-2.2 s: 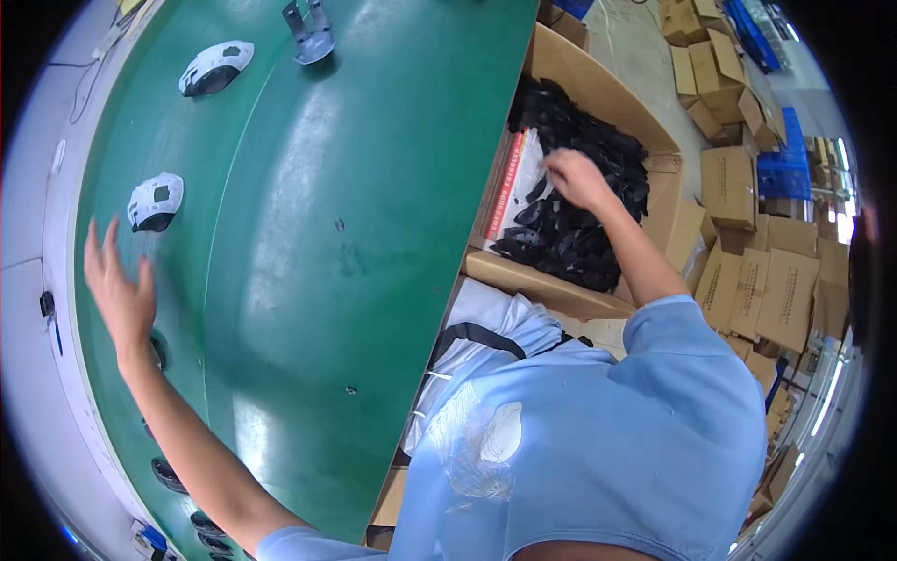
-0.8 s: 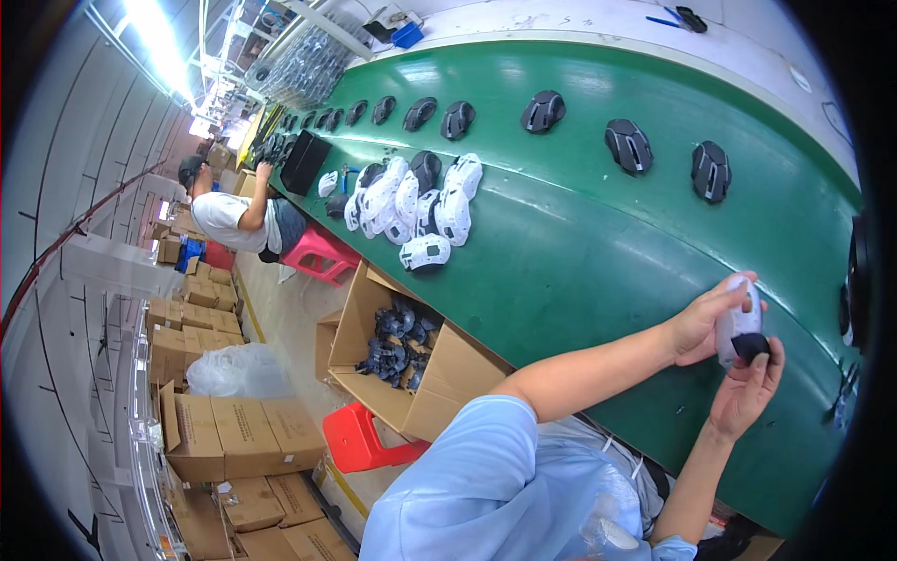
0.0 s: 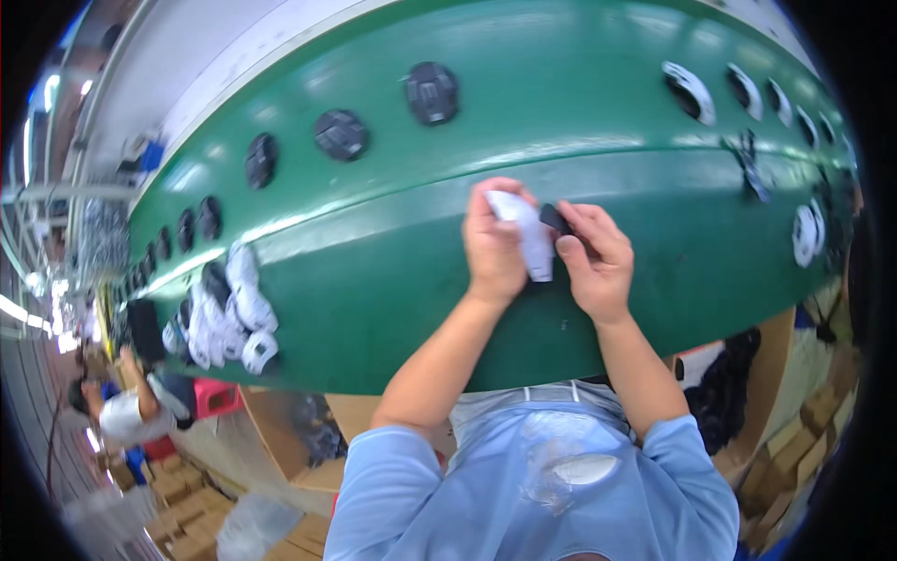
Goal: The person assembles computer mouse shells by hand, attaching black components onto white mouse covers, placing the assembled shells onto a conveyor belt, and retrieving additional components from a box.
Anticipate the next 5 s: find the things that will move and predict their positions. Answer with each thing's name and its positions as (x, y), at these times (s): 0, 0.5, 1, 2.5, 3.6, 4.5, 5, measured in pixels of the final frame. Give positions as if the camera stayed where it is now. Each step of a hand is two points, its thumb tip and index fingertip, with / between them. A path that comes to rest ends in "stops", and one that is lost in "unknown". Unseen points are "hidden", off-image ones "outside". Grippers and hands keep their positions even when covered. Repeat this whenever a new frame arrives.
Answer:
white mouse shell: (524, 231) (517, 228) (539, 246) (586, 239) (589, 271) (584, 253) (562, 253)
black side panel: (556, 220) (541, 231) (565, 223) hidden (583, 309) hidden hidden
black mouse top cover: (750, 165) (750, 165) (750, 165) (750, 165) (601, 218) (591, 252) (559, 245)
left hand: (499, 220)/(516, 181) (500, 216)/(505, 193) (541, 199)/(550, 192) (594, 256)/(603, 188) (582, 281)/(586, 205) (583, 295)/(576, 186) (519, 210)/(570, 179)
right hand: (557, 240)/(561, 206) (550, 253)/(556, 225) (562, 221)/(565, 209) (764, 238)/(776, 226) (611, 257)/(613, 219) (590, 289)/(606, 250) (598, 279)/(593, 251)

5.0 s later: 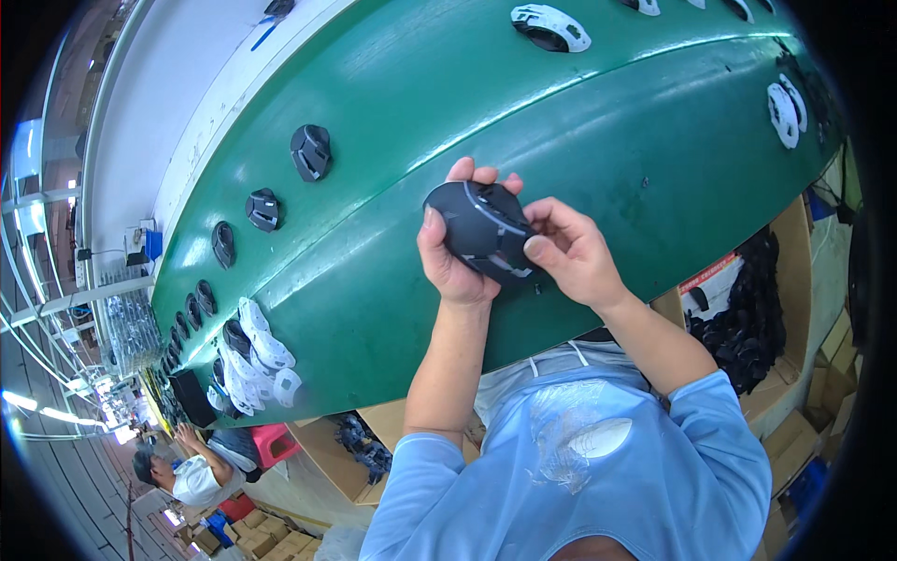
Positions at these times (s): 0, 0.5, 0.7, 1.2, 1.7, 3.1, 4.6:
white mouse shell: (479, 231) (488, 227) (483, 235) (464, 226) (412, 87) stops
black mouse top cover: (479, 224) (488, 222) (485, 230) (465, 221) (412, 85) stops
left hand: (420, 210)/(466, 159) (444, 211)/(478, 159) (442, 225)/(475, 171) (457, 209)/(462, 198) (317, 425)/(264, 393) outside (343, 384)/(334, 385)
right hand: (526, 244)/(522, 216) (517, 272)/(525, 213) (506, 272)/(514, 206) (477, 226)/(477, 187) (479, 79)/(480, 59) (798, 187)/(758, 209) (361, 373)/(386, 364)

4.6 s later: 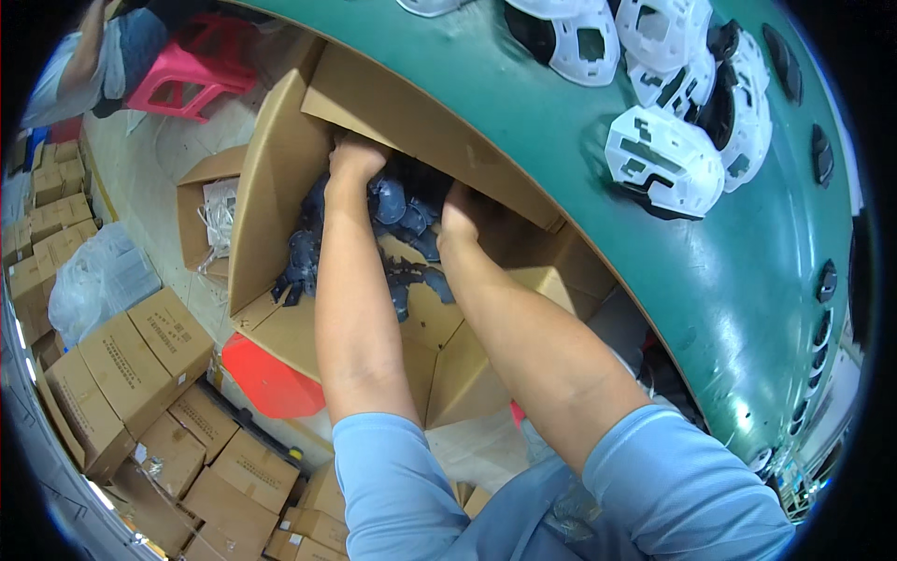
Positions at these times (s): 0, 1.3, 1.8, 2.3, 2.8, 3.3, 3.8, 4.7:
bunch of black mouse covers: (399, 203) (354, 238) (321, 321) (797, 373) (765, 428) (764, 425) (764, 435) (764, 435)
black mouse top cover: hidden hidden hidden hidden (829, 385) (829, 385) (816, 289) (767, 415)
white mouse shell: (823, 330) (823, 330) (823, 330) (823, 330) (823, 330) (823, 330) (823, 330) (815, 252)
left hand: (394, 129)/(367, 109) (337, 239)/(334, 217) (297, 409)/(265, 316) (814, 403)/(825, 357) (781, 439)/(788, 412) (769, 430)/(786, 427) (799, 272)/(816, 241) (812, 258)/(827, 250)
right hand: (465, 164)/(469, 183) (365, 231)/(372, 206) (379, 410)/(355, 300) (804, 404)/(807, 376) (766, 448)/(771, 434) (765, 442)/(775, 443) (769, 454)/(780, 459) (678, 487)/(679, 483)

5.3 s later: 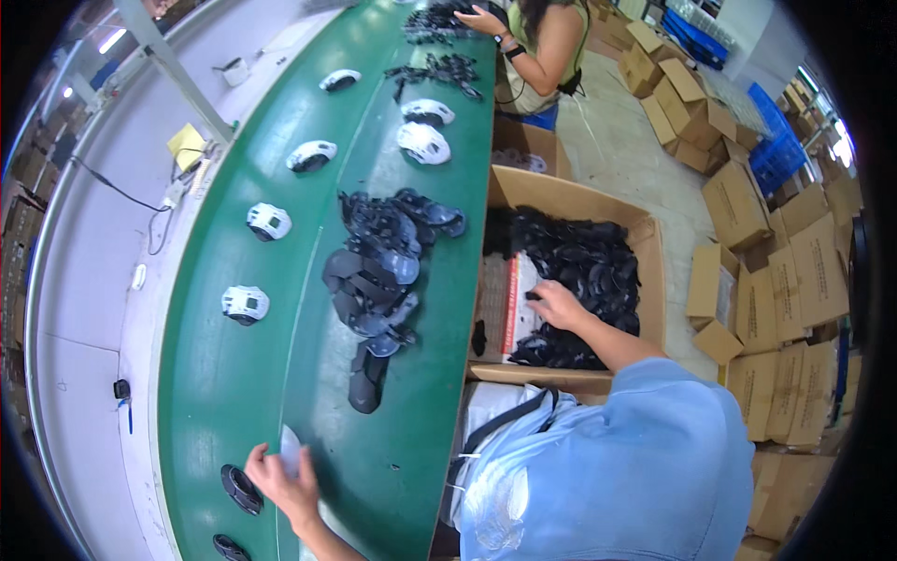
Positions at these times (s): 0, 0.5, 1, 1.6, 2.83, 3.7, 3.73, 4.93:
white mouse shell: (289, 452) (310, 486) (289, 492) (291, 487) (295, 471) (307, 495) (306, 496) (295, 491)
black side panel: (533, 296) (310, 465) (285, 481) (368, 502) hidden (307, 464) (308, 463) (310, 475)
left hand: (301, 452)/(278, 457) (276, 485)/(280, 458) (277, 500)/(281, 474) (270, 502)/(283, 480) (242, 477)/(268, 466) (266, 508)/(291, 481) (266, 507)/(291, 481) (283, 492)/(300, 479)
right hand: (530, 304)/(534, 293) (331, 448)/(296, 439) (298, 475)/(281, 467) (302, 462)/(283, 465) (459, 493)/(444, 479) (307, 469)/(289, 460) (307, 467)/(288, 457) (314, 483)/(291, 472)

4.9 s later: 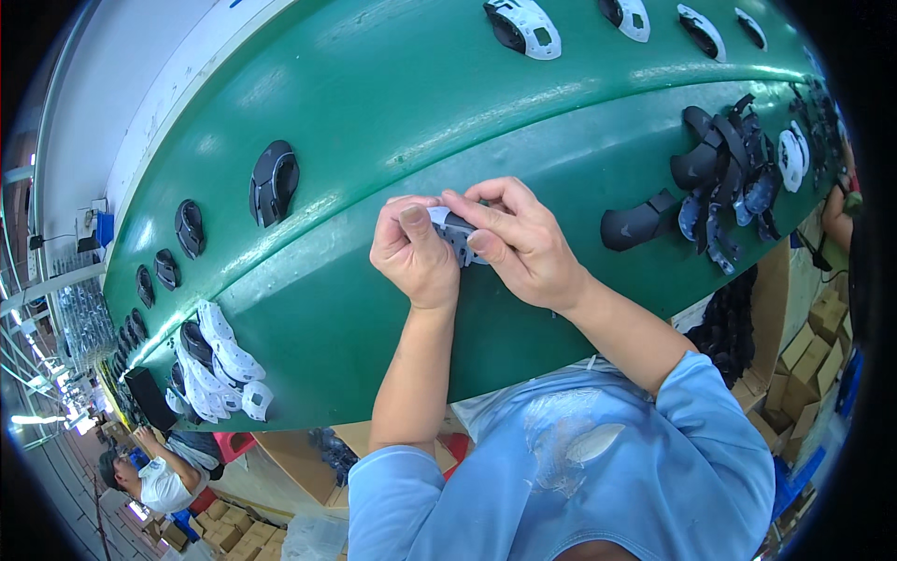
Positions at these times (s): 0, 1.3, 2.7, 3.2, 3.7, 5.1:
black mouse top cover: (636, 223) (636, 223) (482, 200) (459, 204) (468, 216) (465, 221)
white mouse shell: (454, 234) (434, 206) (454, 222) (450, 220) (454, 219) (465, 226)
black side panel: (461, 222) (424, 170) (470, 258) (471, 251) hidden hidden
left hand: (410, 210)/(433, 210) (380, 190)/(392, 173) (451, 259)/(412, 160) (452, 255)/(418, 159) (451, 251)/(424, 159) (421, 215)/(431, 178)
right hand: (469, 241)/(451, 197) (463, 203)/(461, 168) (493, 231)/(498, 179) (484, 235)/(481, 193) (488, 239)/(484, 197) (466, 253)/(467, 199)

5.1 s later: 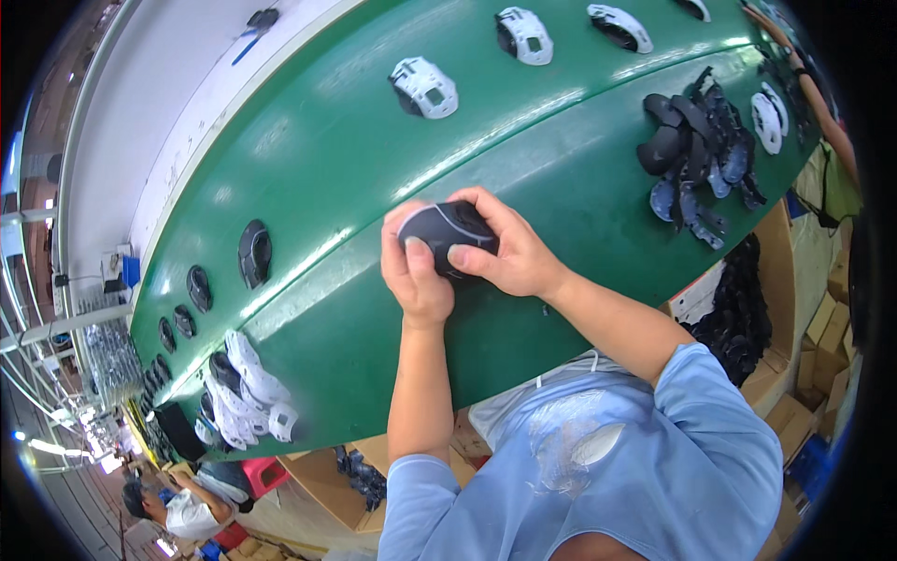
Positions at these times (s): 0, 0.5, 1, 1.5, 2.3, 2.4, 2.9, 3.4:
black mouse top cover: (446, 234) (369, 188) (321, 159) stops
white mouse shell: (446, 238) (368, 191) (321, 160) stops
white mouse shell: (423, 88) (423, 88) (412, 101) (429, 128) (486, 243) (475, 251) (446, 237) (447, 236)
black side panel: hidden hidden hidden (717, 285) (542, 222) (510, 230) (473, 237) (471, 227)
left hand: (407, 233)/(417, 202) (321, 166)/(346, 163) (373, 124)/(401, 76) (419, 155)/(381, 118) (455, 213)/(487, 193) (430, 217)/(480, 199) (426, 240)/(429, 201) (418, 239)/(431, 207)
right hand: (450, 263)/(449, 216) (473, 244)/(485, 162) (759, 267)/(756, 262) (711, 283)/(721, 285) (545, 249)/(538, 210) (511, 230)/(503, 198) (492, 233)/(487, 212) (485, 237)/(476, 206)

